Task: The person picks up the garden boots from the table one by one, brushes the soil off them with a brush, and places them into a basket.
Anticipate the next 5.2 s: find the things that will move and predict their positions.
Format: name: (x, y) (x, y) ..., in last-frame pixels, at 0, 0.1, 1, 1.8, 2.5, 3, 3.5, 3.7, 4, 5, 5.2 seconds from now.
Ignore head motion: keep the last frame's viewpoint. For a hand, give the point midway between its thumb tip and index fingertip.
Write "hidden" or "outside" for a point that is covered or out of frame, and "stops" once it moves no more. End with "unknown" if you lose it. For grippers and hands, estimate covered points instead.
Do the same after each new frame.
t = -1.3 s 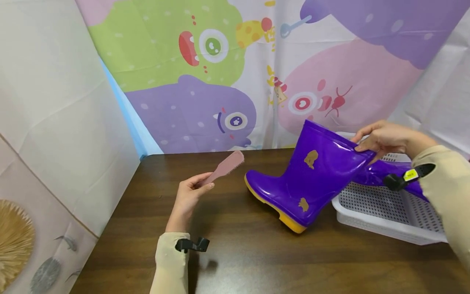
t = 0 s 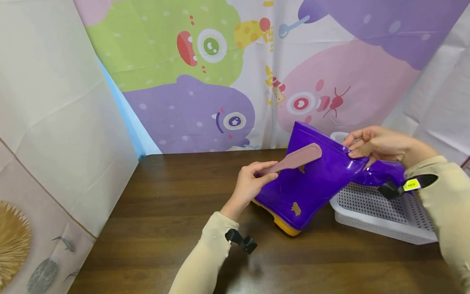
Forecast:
pink brush: (293, 160) (295, 162) (285, 172) (276, 173) (292, 162) (289, 168) (284, 178) (279, 180) (278, 180) (289, 181) (284, 183)
left hand: (272, 168) (273, 169) (265, 176) (255, 175) (270, 167) (270, 175) (265, 183) (260, 185) (257, 185) (268, 189) (264, 190)

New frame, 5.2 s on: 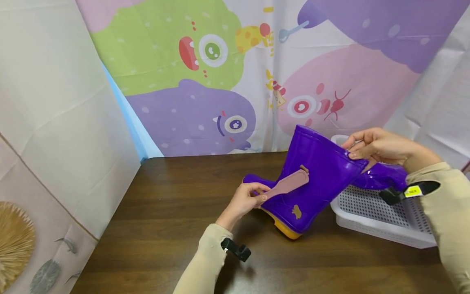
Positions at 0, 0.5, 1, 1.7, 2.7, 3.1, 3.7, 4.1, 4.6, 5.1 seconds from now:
pink brush: (285, 185) (275, 183) (290, 171) (285, 183) (260, 197) (244, 200) (238, 194) (275, 204) (280, 217) (273, 222)
left hand: (265, 192) (254, 190) (266, 181) (264, 190) (240, 201) (226, 205) (220, 200) (250, 210) (258, 219) (251, 223)

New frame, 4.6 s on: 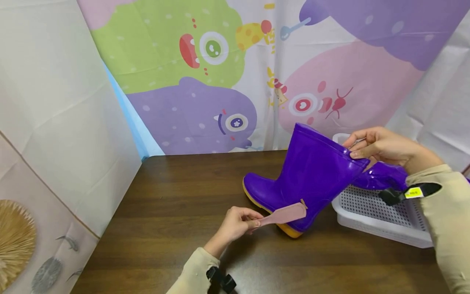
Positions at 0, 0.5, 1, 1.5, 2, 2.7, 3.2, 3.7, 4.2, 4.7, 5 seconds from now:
pink brush: (281, 216) (274, 221) (264, 222) (270, 207) (288, 210) (276, 216) (268, 219) (254, 225) (237, 217) (220, 194) (207, 181)
left hand: (259, 218) (252, 221) (243, 221) (248, 210) (264, 214) (253, 218) (245, 220) (233, 223) (217, 218) (204, 203) (198, 194)
right hand: (340, 153) (340, 153) (341, 153) (341, 152) (341, 152) (340, 153) (339, 153) (340, 153) (341, 152) (338, 152) (329, 151)

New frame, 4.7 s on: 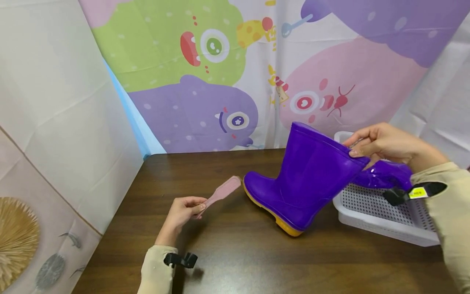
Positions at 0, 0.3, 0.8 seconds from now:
pink brush: (221, 192) (208, 179) (199, 169)
purple rubber boot: (305, 180) (299, 180) (288, 175)
left hand: (205, 202) (199, 192) (194, 185)
right hand: (340, 151) (330, 149) (308, 138)

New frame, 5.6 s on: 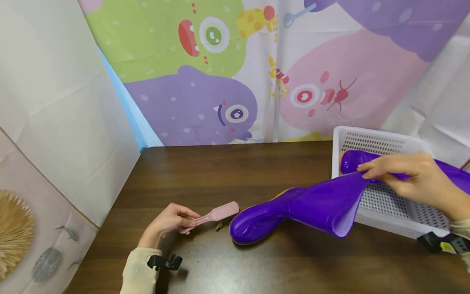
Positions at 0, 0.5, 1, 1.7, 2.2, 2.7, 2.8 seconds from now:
pink brush: (215, 215) (202, 212) (198, 197) (201, 174) (203, 170) stops
purple rubber boot: (305, 206) (307, 206) (297, 202) (285, 193) (277, 185) (275, 173) (276, 168)
left hand: (198, 218) (186, 215) (182, 204) (188, 188) (191, 184) stops
right hand: (362, 177) (364, 177) (348, 165) (315, 142) (294, 132) (285, 122) (285, 119)

